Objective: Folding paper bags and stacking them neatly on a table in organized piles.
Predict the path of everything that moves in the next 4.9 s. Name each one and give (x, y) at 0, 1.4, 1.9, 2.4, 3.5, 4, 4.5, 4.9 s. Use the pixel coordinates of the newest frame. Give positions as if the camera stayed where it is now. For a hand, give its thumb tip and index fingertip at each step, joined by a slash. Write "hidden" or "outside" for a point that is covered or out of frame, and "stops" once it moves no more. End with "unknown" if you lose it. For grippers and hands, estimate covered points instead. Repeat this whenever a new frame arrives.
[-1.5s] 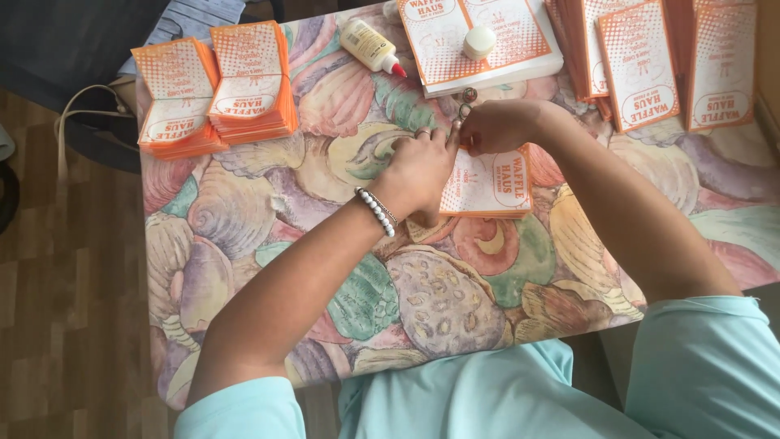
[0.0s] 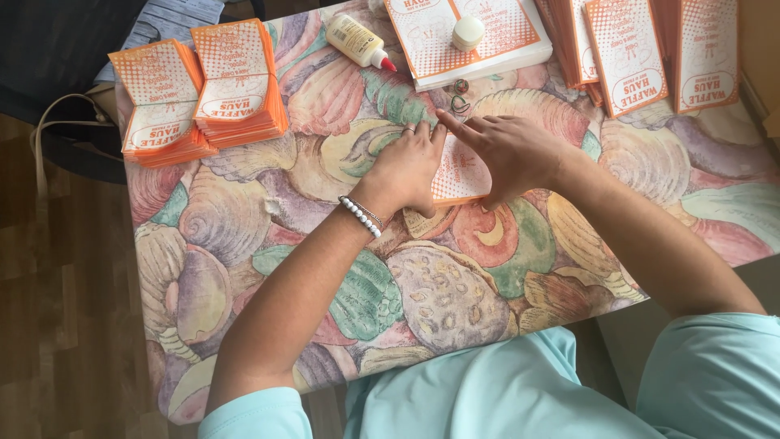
left hand: (427, 207)/(438, 132) (435, 173)/(434, 144) (435, 181)/(433, 142) (437, 181)/(435, 146) (438, 187)/(427, 140) (434, 210)/(424, 159) (420, 208)/(419, 168) (419, 211)/(423, 168)
right hand: (487, 212)/(442, 111) (456, 202)/(450, 204) (501, 192)/(489, 199) (449, 169)/(445, 149) (455, 191)/(450, 141) (455, 199)/(453, 145) (490, 210)/(462, 132) (500, 205)/(459, 126)

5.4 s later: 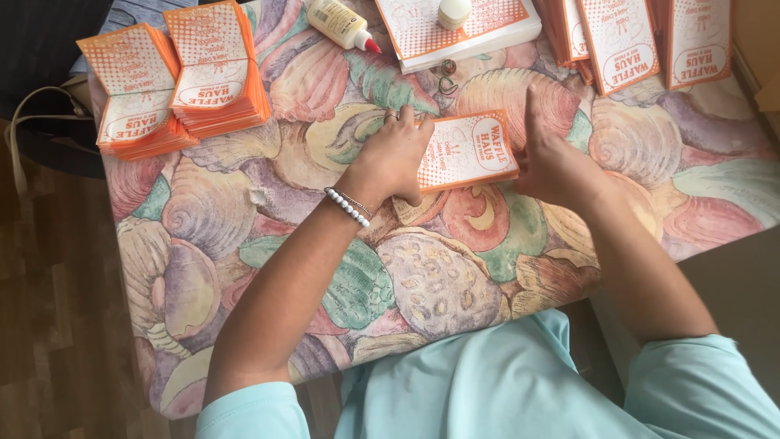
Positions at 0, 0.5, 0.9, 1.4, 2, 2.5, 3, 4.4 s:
left hand: (413, 200)/(418, 139) (413, 195)/(419, 145) (413, 198)/(417, 157) (414, 197)/(418, 150) (417, 197)/(420, 156) (425, 163)/(421, 127) (428, 167)/(422, 123) (422, 198)/(419, 147)
right hand: (526, 186)/(527, 91) (512, 187)/(522, 93) (513, 194)/(511, 102) (427, 168)/(427, 123) (426, 176)/(429, 129) (425, 175)/(428, 126) (475, 192)/(471, 121) (481, 201)/(453, 105)

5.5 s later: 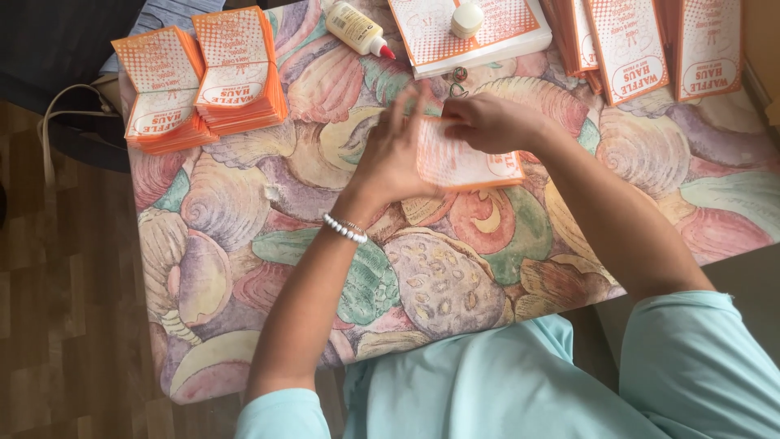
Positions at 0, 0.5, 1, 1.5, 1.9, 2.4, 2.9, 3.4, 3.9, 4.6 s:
stack of orange and white paper bags: (469, 152) (452, 102) (464, 98) (467, 99) (465, 101) (460, 107) (441, 134) (431, 142) (374, 102) (450, 67)
left hand: (449, 200)/(423, 80) (446, 113)/(431, 104) (463, 106)/(424, 79) (437, 88)/(442, 86) (423, 82)/(434, 96) (444, 91)/(443, 68) (405, 85)/(405, 81) (402, 97)/(400, 93) (307, 97)/(308, 93) (367, 79)/(363, 78)
right hand: (448, 129)/(456, 132) (480, 114)/(476, 90) (478, 110)/(475, 89) (517, 96)/(540, 20) (494, 91)/(484, 66) (493, 79)/(498, 60) (449, 63)/(439, 36) (415, 86)/(418, 89) (460, 92)/(460, 90) (502, 53)/(455, 50)

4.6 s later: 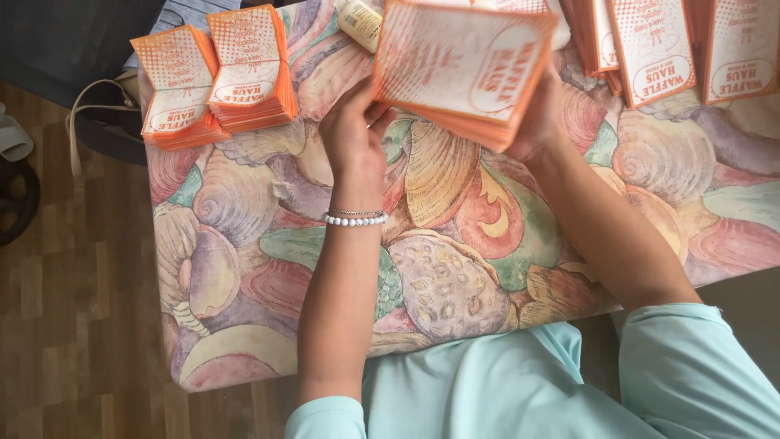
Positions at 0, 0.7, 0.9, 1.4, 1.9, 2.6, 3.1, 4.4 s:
stack of orange and white paper bags: (461, 67) (425, 112) (435, 112) stops
orange and white paper bag: hidden hidden hidden (659, 22) (657, 17) (474, 168) (447, 180) (462, 152)
left hand: (376, 79)/(372, 77) (374, 130)/(357, 147) (418, 109)/(415, 77) (427, 127)/(412, 102) (417, 121)/(417, 110) (439, 168)/(435, 121) (411, 174)/(398, 167) (313, 134)/(310, 123)
right hand: (513, 54)/(466, 49) (458, 101)/(458, 71) (455, 102)/(457, 68) (602, 75)/(636, 71) (619, 92)/(639, 98) (511, 147)/(509, 135) (469, 161)/(485, 145) (513, 154)/(519, 152)

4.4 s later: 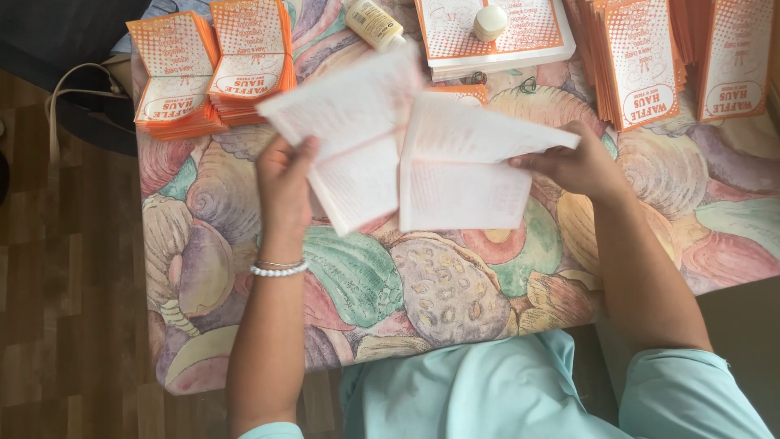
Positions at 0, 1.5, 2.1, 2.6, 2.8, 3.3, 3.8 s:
orange and white paper bag: (469, 159) (469, 197) (465, 215) stops
orange and white paper bag: (347, 134) hidden (458, 196) stops
orange and white paper bag: hidden (316, 109) (468, 222) (475, 236) stops
orange and white paper bag: hidden hidden (643, 60) (639, 53) (631, 60) (682, 63) (550, 170)
left hand: (318, 133)/(315, 121) (276, 121)/(271, 106) (400, 210)/(429, 214) (447, 244)/(452, 197) (449, 250)/(453, 202) (455, 249)/(458, 198) (449, 211)/(435, 156)
right hand: (516, 163)/(522, 161) (522, 168)/(511, 158) (607, 110)/(645, 67) (635, 97)/(646, 126) (652, 105)/(673, 131) (707, 79)/(737, 67) (580, 156)/(594, 137)

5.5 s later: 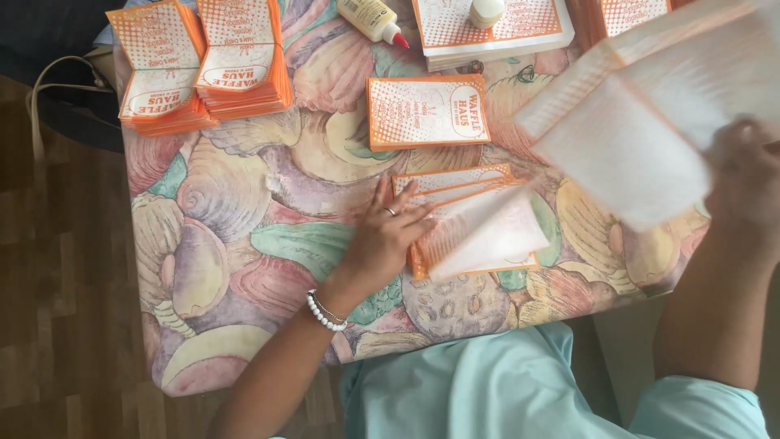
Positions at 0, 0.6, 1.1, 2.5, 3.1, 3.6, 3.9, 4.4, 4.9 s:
orange and white paper bag: (646, 122) (563, 187) (590, 185) (482, 291) (485, 274) (477, 239) (465, 247) stops
orange and white paper bag: hidden hidden (641, 52) (634, 53) (638, 59) (621, 58) (643, 109) (522, 168) (505, 201)
orange and white paper bag: hidden hidden hidden hidden hidden hidden hidden (514, 170) (368, 138)
left hand: (412, 225)/(435, 224) (446, 184)/(424, 209) (414, 223)/(444, 214) (473, 302)/(472, 262) (472, 298)/(492, 261) (461, 226)/(477, 191) (492, 174)/(471, 116) (455, 153)/(453, 153) (306, 135)/(300, 145)
right hand: (735, 128)/(741, 157) (626, 150)/(637, 133) (652, 196)/(641, 169) (634, 99)/(628, 96) (631, 101)/(629, 96) (662, 77)/(677, 86) (708, 75)/(746, 84) (583, 163)/(609, 85) (561, 188)/(550, 179)

